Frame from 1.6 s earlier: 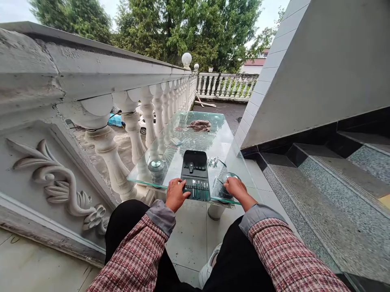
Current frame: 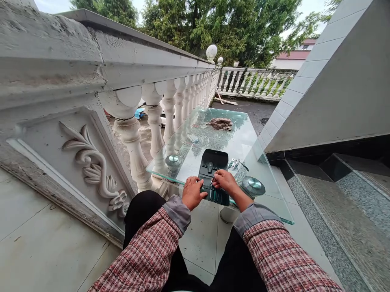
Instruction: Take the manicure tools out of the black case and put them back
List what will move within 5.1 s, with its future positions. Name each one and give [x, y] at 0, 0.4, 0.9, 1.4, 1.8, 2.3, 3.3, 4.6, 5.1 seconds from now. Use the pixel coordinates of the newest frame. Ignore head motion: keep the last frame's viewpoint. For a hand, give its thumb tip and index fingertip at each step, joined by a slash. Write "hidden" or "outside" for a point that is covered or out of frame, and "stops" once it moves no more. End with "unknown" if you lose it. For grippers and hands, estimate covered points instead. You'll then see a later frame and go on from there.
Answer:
black manicure case: [214, 176] [214, 176] [215, 177] [216, 178] [217, 179] [217, 180] [217, 180] [217, 177] [213, 168]
left hand: [206, 194]/[205, 183] [206, 194]/[205, 183] [206, 195]/[205, 183] [206, 196]/[205, 183] [206, 196]/[205, 183] [206, 196]/[205, 183] [206, 193]/[205, 184] [207, 197]/[205, 181] [207, 192]/[205, 175]
right hand: [214, 176]/[212, 177] [212, 176]/[212, 180] [211, 177]/[213, 180] [210, 179]/[210, 183] [213, 177]/[212, 179] [213, 175]/[213, 178] [209, 182]/[210, 184] [218, 186]/[213, 179] [217, 174]/[212, 170]

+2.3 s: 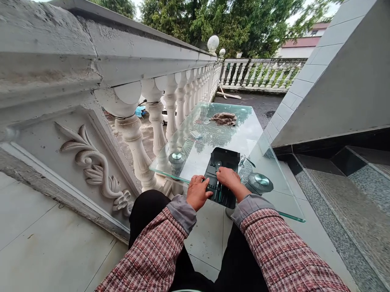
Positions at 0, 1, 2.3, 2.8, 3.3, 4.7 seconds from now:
black manicure case: [222, 177] [222, 177] [222, 175] [218, 166] stops
slim metal manicure tool: [218, 182] hidden [218, 183] [217, 174] hidden hidden
left hand: [212, 193]/[210, 181] [211, 191]/[209, 181] [212, 195]/[210, 178] [212, 189]/[209, 172] [215, 188]/[211, 170] [212, 188]/[212, 168]
right hand: [218, 172]/[218, 175] [213, 180]/[215, 181] [223, 183]/[218, 177] [222, 171]/[216, 167] [220, 170]/[215, 168] [240, 168]/[240, 170]

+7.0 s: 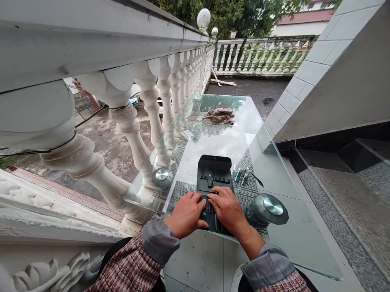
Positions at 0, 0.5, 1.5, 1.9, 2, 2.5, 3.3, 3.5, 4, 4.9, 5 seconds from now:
slim metal manicure tool: hidden hidden hidden hidden [244, 198] [215, 194] [209, 194] [208, 197] [207, 201] [206, 209] [207, 209]
right hand: [211, 199]/[207, 198] [216, 199]/[211, 196] [248, 207]/[248, 211] [249, 205]/[248, 210] [247, 200]/[245, 203] [215, 192]/[213, 186] [211, 190]/[208, 186] [210, 191]/[206, 187] [208, 197]/[204, 195] [216, 200]/[211, 195] [217, 203]/[214, 203]

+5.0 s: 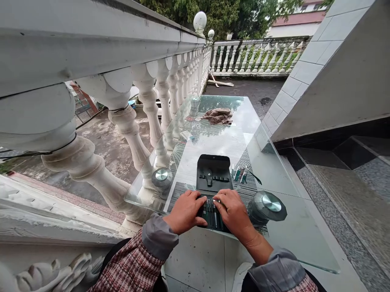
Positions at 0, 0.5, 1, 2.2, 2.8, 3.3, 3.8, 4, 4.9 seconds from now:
left hand: [206, 228]/[207, 199] [205, 231]/[206, 203] [203, 231]/[205, 201] [206, 204]/[213, 192] [204, 253]/[211, 242] outside [245, 272]/[257, 268] [231, 229]/[241, 225] [229, 229]/[227, 204]
right hand: [217, 201]/[214, 201] [212, 221]/[206, 215] [213, 224]/[207, 215] [246, 197]/[245, 187] [233, 217]/[234, 206] [236, 219]/[237, 206] [256, 191]/[256, 186] [256, 180]/[258, 175] [252, 170]/[249, 165]

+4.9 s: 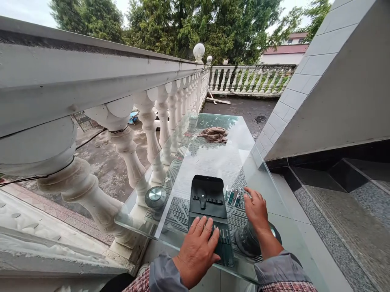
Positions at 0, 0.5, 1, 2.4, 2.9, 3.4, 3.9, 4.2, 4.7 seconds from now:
black manicure case: [208, 217] [208, 217] [209, 228] stops
nail clipper: [231, 197] [231, 198] [232, 200] [215, 198] [207, 198] hidden hidden hidden [203, 208]
left hand: [222, 261]/[220, 232] [221, 268]/[215, 230] [223, 265]/[214, 232] [199, 220]/[206, 200] [200, 221]/[206, 202] [204, 223]/[205, 199] [207, 225]/[202, 196] [207, 225]/[202, 196] [206, 222]/[201, 196]
right hand: [246, 194]/[243, 188] [226, 202]/[226, 199] [230, 203]/[231, 198] [212, 198]/[219, 188] [207, 200]/[206, 191] [204, 202]/[200, 196] [206, 200]/[201, 204] [206, 200]/[201, 205] [262, 201]/[260, 193]

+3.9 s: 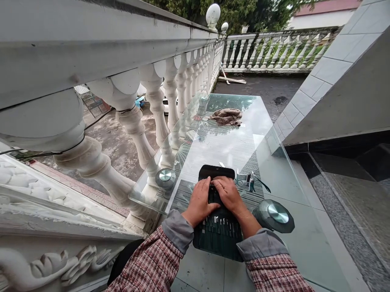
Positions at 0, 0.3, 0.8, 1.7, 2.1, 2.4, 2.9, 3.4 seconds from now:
long dark manicure tool: [263, 184] [263, 184] [263, 184] [263, 184] [271, 187] [280, 201] [245, 209] [238, 201]
left hand: [216, 204]/[212, 178] [216, 204]/[211, 178] [215, 202]/[211, 177] [213, 207]/[213, 182] stops
right hand: [215, 181]/[210, 185] [215, 181]/[210, 186] [277, 183]/[274, 176] [273, 192]/[272, 187] [277, 195]/[277, 201] [285, 209]/[289, 219] [254, 218]/[260, 227] [244, 208]/[248, 217]

